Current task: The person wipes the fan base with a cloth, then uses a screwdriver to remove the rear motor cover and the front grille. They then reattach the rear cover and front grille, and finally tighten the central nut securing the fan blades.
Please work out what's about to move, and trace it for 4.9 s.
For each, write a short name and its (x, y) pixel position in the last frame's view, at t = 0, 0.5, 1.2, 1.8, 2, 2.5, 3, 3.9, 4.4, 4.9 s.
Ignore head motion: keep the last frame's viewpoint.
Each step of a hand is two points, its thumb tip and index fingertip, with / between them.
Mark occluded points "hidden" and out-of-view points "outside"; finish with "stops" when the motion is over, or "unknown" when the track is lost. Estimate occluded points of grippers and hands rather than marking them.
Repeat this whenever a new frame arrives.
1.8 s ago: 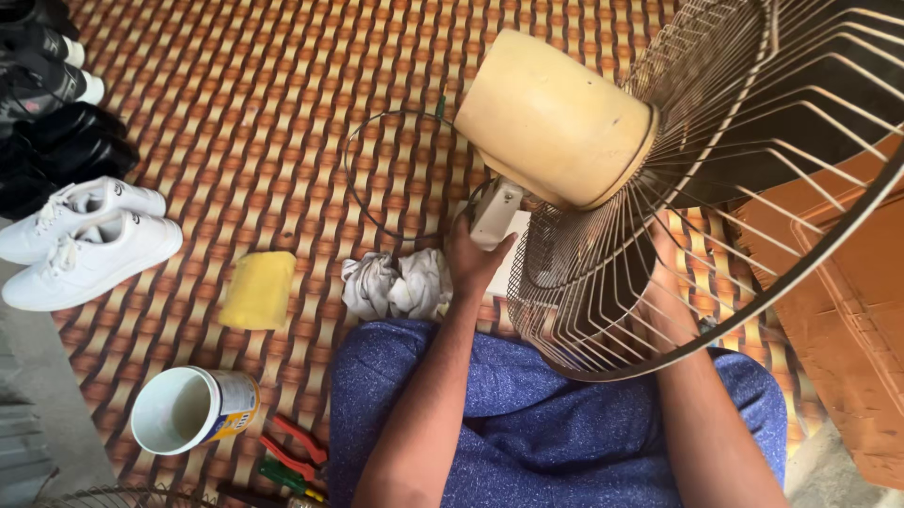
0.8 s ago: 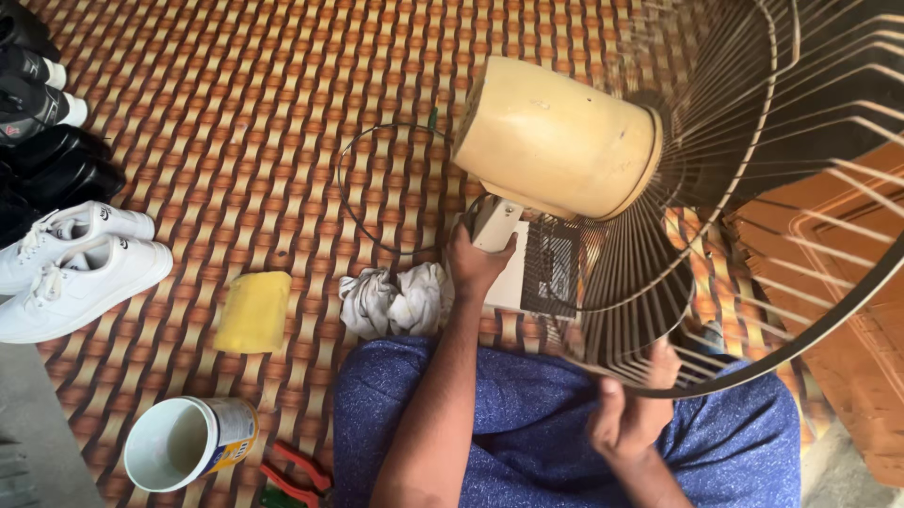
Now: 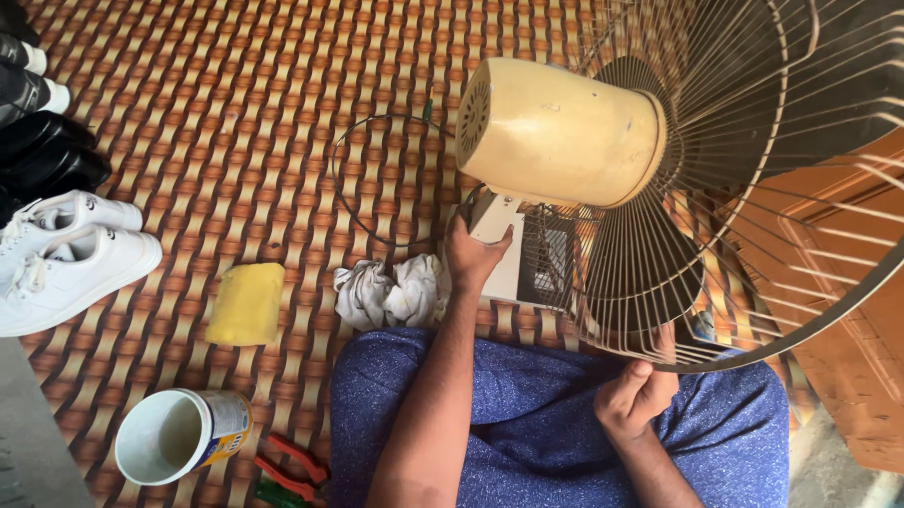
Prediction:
cream table fan: (636, 155) (633, 150) (658, 160) (643, 153) (632, 147) (629, 146) (604, 146) (642, 146) (615, 142) (644, 136)
left hand: (510, 226)/(478, 199) (512, 229)/(476, 202) (547, 276)/(502, 260) (546, 276)/(509, 263) (542, 276)/(505, 263) (544, 279)/(504, 260) (543, 285)/(488, 263) (555, 290)/(542, 269) (539, 280)/(528, 273) (541, 270)/(531, 262)
right hand: (647, 359)/(669, 316) (665, 355)/(688, 310) (804, 314)/(769, 279) (784, 237)/(724, 188) (767, 198)/(712, 172) (746, 171)/(699, 167) (743, 204)/(687, 182) (612, 312)/(665, 279) (645, 290)/(711, 265) (678, 290)/(723, 264)

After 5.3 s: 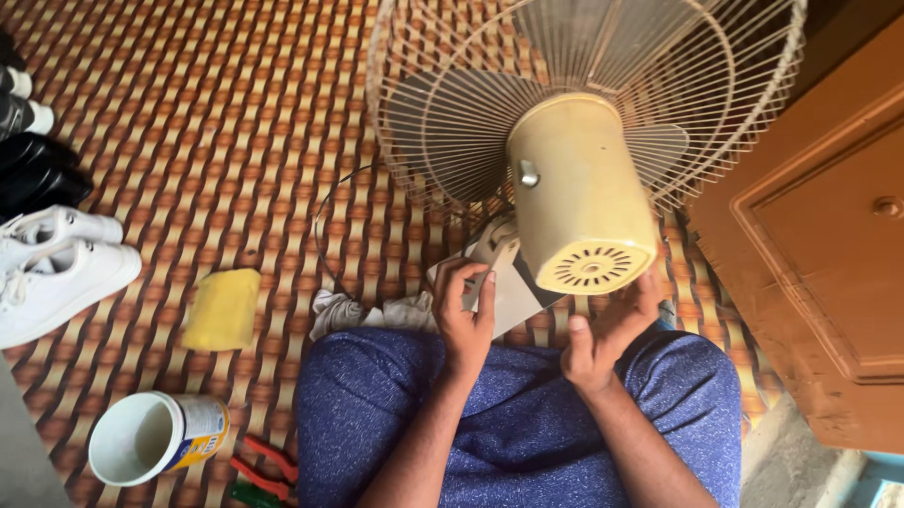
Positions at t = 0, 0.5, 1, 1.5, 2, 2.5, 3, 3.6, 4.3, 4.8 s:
cream table fan: (569, 141) (565, 144) (584, 141) (581, 143) (588, 147) (434, 105) (416, 100) (407, 251) stops
green-handled screwdriver: (260, 497) (260, 497) (260, 497) (260, 497) (260, 497) (260, 497) (260, 497) (260, 497) (260, 497) (266, 458)
left hand: (489, 276)/(484, 268) (498, 282)/(489, 271) (500, 256)/(469, 230) (530, 258)/(502, 209) (532, 251)/(504, 205) (491, 190)/(447, 173) (490, 203)/(438, 166) (414, 286)/(391, 275) (280, 468)/(257, 457) (289, 486)/(283, 483)
right hand: (575, 311)/(647, 268) (572, 307)/(640, 262) (517, 296)/(544, 258) (476, 309)/(508, 271) (474, 312)/(483, 271) (467, 286)/(463, 226) (472, 274)/(462, 223) (467, 279)/(466, 259) (271, 415)/(244, 413) (257, 446)/(225, 460)

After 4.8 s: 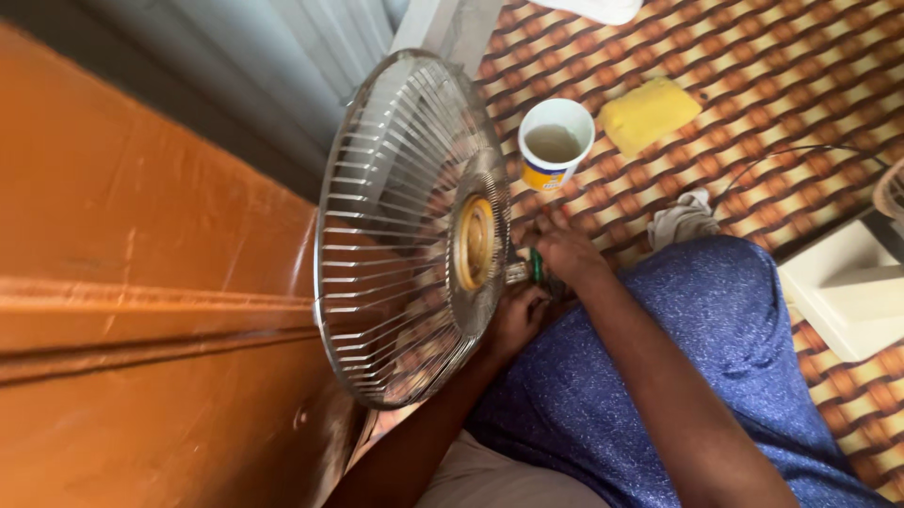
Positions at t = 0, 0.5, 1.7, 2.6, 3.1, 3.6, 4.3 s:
cream table fan: (855, 279) (855, 279) outside outside outside outside outside
green-handled screwdriver: (537, 268) (635, 269) outside outside outside outside outside
left hand: (542, 304)/(543, 298) (583, 308)/(582, 301) outside outside outside outside outside
right hand: (547, 256)/(522, 239) (658, 279)/(661, 261) outside outside outside outside outside

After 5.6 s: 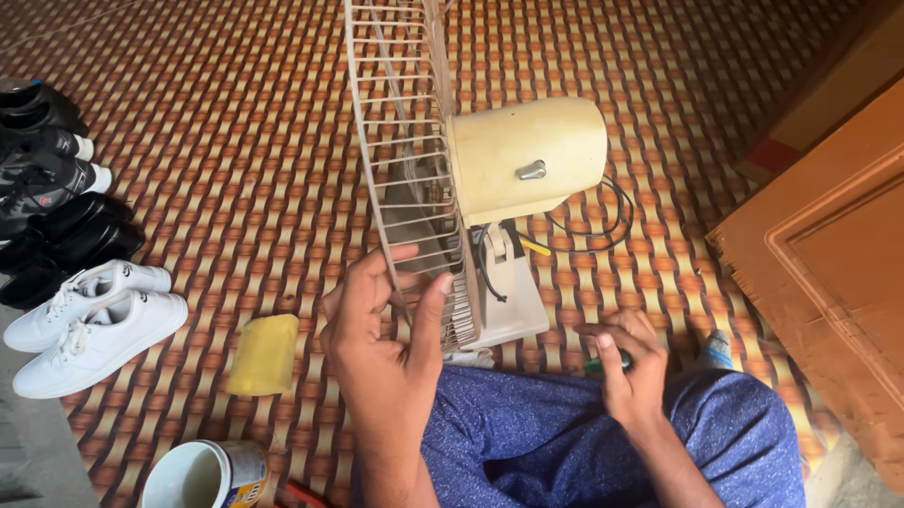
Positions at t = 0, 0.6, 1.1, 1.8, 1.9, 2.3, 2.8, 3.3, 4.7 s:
cream table fan: (477, 172) (478, 174) (479, 174) (479, 174) (479, 174) (479, 174) (479, 174) (503, 171) (474, 187)
green-handled screwdriver: (605, 364) (638, 336) (643, 313) (619, 293) (621, 287) (624, 285) (609, 339) (559, 283) (517, 270)
left hand: (441, 280)/(407, 248) (438, 279)/(411, 235) (553, 396)/(551, 381) (604, 332)/(599, 311) (612, 311)/(594, 290) (620, 295)/(585, 253) (275, 299)/(283, 295) (447, 280)/(444, 271) (528, 309)/(502, 268)
right hand: (599, 336)/(588, 329) (675, 349)/(654, 324) (646, 333)/(617, 308) (635, 326)/(635, 281) (632, 316)/(635, 276) (635, 312)/(645, 266) (600, 339)/(605, 325) (517, 278)/(529, 254) (482, 268)/(505, 231)

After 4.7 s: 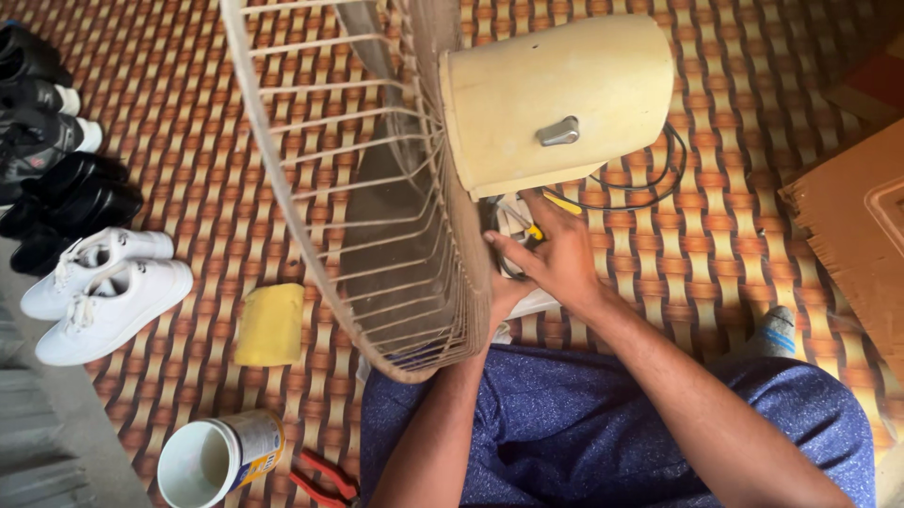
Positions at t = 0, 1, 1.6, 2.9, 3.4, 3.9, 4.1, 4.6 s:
cream table fan: (473, 141) (569, 118) (609, 114) (646, 155) (648, 165) (654, 168) (662, 173) (651, 171)
green-handled screwdriver: (531, 237) hidden hidden (582, 284) (573, 294) (571, 309) (582, 341) (616, 430)
left hand: (548, 272)/(518, 226) (502, 238)/(495, 230) (538, 263)/(506, 232) (524, 265)/(505, 228) (513, 265)/(505, 232) (504, 265)/(500, 242) (502, 264)/(500, 234) (509, 276)/(500, 228)
right hand: (489, 237)/(516, 189) (579, 209)/(577, 202) (602, 213)/(598, 208) (603, 237)/(597, 230) (604, 239)/(597, 231) (581, 259)/(583, 249) (588, 301)/(586, 289) (604, 432)/(610, 380)

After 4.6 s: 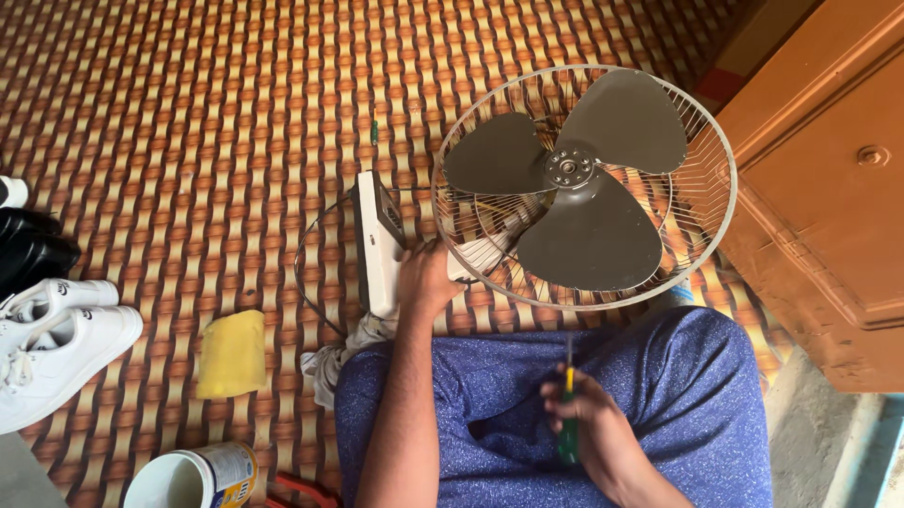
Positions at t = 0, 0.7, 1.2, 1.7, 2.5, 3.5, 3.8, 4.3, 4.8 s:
cream table fan: (568, 183) (574, 183) (574, 185) (593, 203) (599, 224) (604, 230) (582, 242) (576, 232) (564, 217)
green-handled screwdriver: (568, 409) (662, 283) (613, 322) (611, 353) (614, 366) (608, 315) (631, 271) (608, 219) (589, 189)
left hand: (458, 288)/(447, 245) (468, 274)/(453, 235) (470, 243)/(456, 229) (476, 264)/(466, 239) (486, 282)/(471, 255) (495, 263)/(487, 247) (492, 251)/(482, 231) (485, 243)/(476, 227) (480, 239)/(471, 222)
right hand: (558, 412)/(557, 368) (667, 307)/(670, 276) (604, 337)/(609, 295) (612, 368)/(606, 332) (612, 380)/(619, 352) (613, 335)/(627, 306) (643, 287)/(653, 277) (627, 238)/(626, 221) (614, 202)/(616, 188)

